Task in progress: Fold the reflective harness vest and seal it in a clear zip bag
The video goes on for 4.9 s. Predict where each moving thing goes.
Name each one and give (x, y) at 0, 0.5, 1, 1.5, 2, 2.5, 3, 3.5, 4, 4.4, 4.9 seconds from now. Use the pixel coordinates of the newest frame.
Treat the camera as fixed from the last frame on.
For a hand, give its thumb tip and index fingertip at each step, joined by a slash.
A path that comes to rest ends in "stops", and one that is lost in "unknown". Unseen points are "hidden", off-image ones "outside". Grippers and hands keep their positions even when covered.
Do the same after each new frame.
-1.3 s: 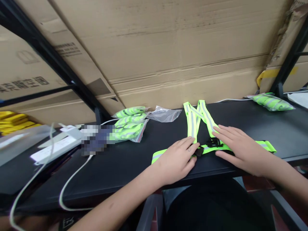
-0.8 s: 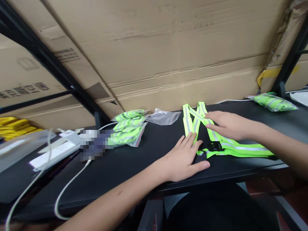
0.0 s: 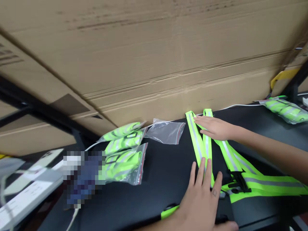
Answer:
neon green reflective harness vest: (217, 164) (220, 157) (222, 157) (218, 155) (217, 154) (215, 153) (215, 152) (216, 155) (216, 154) (217, 156) (218, 156)
left hand: outside/(223, 173) (238, 224)/(224, 172) (231, 202)/(220, 171) (225, 200)/(218, 178) (229, 207)/(218, 177) (232, 209)/(219, 179) (230, 202)/(220, 180) (230, 208)/(218, 181) (234, 207)/(220, 183) (228, 204)/(218, 182) (226, 204)/(215, 174)
right hand: (200, 132)/(193, 123) (252, 171)/(237, 156) (259, 174)/(245, 158) (242, 193)/(229, 179) (247, 199)/(235, 182) (237, 193)/(228, 178) (230, 199)/(222, 184) (244, 198)/(235, 180) (234, 201)/(226, 187) (253, 195)/(242, 179) (278, 187)/(268, 164)

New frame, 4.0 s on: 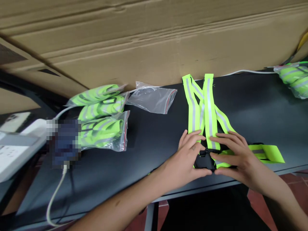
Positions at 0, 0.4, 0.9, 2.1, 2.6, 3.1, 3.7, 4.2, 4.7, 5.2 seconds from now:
neon green reflective harness vest: (207, 128) (207, 130) (208, 130) (211, 133) (214, 128) (215, 130) (213, 133) (210, 138) (221, 124) (219, 129)
left hand: (214, 175)/(205, 156) (209, 172)/(204, 154) (207, 173)/(202, 148) (231, 184)/(231, 162) (239, 186)/(237, 162) (235, 191)/(233, 170) (195, 189)/(192, 167) (195, 182)/(184, 154) (249, 164)/(231, 151) (231, 169)/(237, 158)
right hand: (215, 170)/(210, 159) (234, 166)/(228, 153) (257, 160)/(256, 141) (265, 153)/(275, 153) (273, 146)/(298, 142) (247, 158)/(248, 153) (216, 171)/(215, 159) (210, 177)/(214, 162) (219, 182)/(223, 167) (241, 167)/(236, 155)

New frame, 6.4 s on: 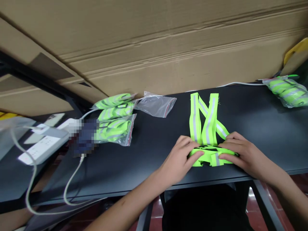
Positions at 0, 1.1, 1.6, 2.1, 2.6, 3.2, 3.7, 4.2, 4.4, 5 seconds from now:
neon green reflective harness vest: (208, 136) (207, 136) (208, 146) (207, 143) (205, 146) (202, 149) (198, 143) (205, 151) (205, 153) (206, 156)
left hand: (202, 153)/(202, 148) (207, 166)/(204, 145) (205, 180)/(205, 159) (201, 170)/(202, 160) (200, 184)/(201, 164) (195, 157)/(193, 152) (200, 164)/(196, 151) (201, 180)/(201, 161) (198, 177)/(199, 164) (195, 180)/(199, 170)
right hand: (221, 158)/(216, 151) (221, 155)/(222, 138) (220, 174)/(217, 151) (217, 164)/(219, 147) (217, 180)/(214, 162) (212, 161)/(219, 156) (214, 161)/(216, 148) (225, 177)/(219, 165) (227, 177)/(217, 169) (217, 181)/(219, 174)

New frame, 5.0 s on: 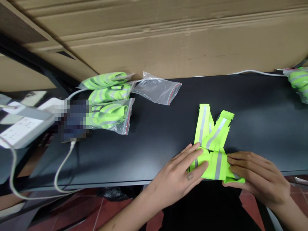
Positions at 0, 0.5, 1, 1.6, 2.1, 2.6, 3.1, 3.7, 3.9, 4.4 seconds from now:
neon green reflective harness vest: (214, 151) (217, 155) (215, 153) (216, 152) (210, 142) (211, 145) (211, 154) (206, 137) (204, 136) (203, 135)
left hand: (202, 175)/(207, 166) (204, 177)/(211, 169) (203, 177)/(210, 168) (211, 173)/(211, 156) (205, 142)/(203, 135) (215, 166)/(209, 141) (203, 170)/(206, 157) (201, 122)/(202, 115) (195, 122)/(195, 118) (174, 94)/(170, 84)
right hand: (225, 178)/(230, 172) (219, 171)/(230, 171) (222, 174)/(224, 159) (226, 172)/(222, 158) (219, 140)/(221, 137) (220, 154)/(217, 145) (216, 171)/(217, 157) (209, 135)/(204, 123) (197, 150)/(192, 126) (186, 159)/(186, 131)

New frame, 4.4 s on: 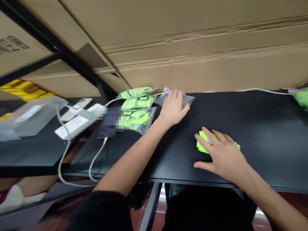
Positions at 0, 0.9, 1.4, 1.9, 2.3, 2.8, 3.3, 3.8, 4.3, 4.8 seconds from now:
neon green reflective harness vest: (212, 142) (241, 180) (244, 151) (235, 151) (219, 138) (214, 138) (216, 135) (214, 122) (218, 111) (218, 117)
clear zip bag with red seal: (175, 99) (183, 128) (192, 137) (194, 140) (190, 138) (189, 139) (188, 139) (187, 124) (200, 115) (216, 116)
left hand: (188, 105)/(186, 98) (200, 150)/(203, 113) (208, 160)/(215, 122) (216, 158)/(221, 126) (221, 153)/(213, 123) (219, 151)/(210, 126) (220, 157)/(210, 120) (215, 138)/(213, 106) (221, 127)/(214, 112) (235, 118)/(226, 107)
right hand: (196, 162)/(197, 137) (245, 179)/(230, 166) (230, 148)/(225, 145) (216, 150)/(221, 149) (213, 133)/(209, 120) (218, 138)/(218, 132) (219, 141)/(211, 127) (214, 130)/(212, 114) (218, 119)/(224, 104) (230, 116)/(214, 105)

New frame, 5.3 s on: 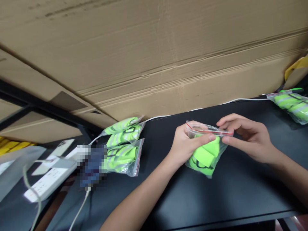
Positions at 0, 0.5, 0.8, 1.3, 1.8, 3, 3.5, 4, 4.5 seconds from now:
neon green reflective harness vest: (205, 154) (207, 149) (207, 150) (209, 152) (210, 153) (218, 159) (218, 162) stops
clear zip bag with red seal: (205, 150) (207, 147) (207, 148) (209, 149) (210, 150) (218, 155) (218, 158) (219, 160) (217, 161)
left hand: (218, 138)/(210, 130) (210, 131)/(207, 128) (212, 132)/(208, 129) (215, 135)/(211, 131) (217, 136)/(213, 133) (221, 143)/(218, 139) (224, 144)/(223, 143) (208, 142)/(216, 139) (206, 138)/(211, 142)
right hand: (223, 139)/(227, 138) (225, 131)/(225, 131) (227, 130)/(227, 131) (228, 133)/(228, 133) (229, 135)/(228, 134) (226, 143)/(223, 144) (224, 145)/(223, 148) (228, 143)/(227, 142) (230, 138)/(230, 139)

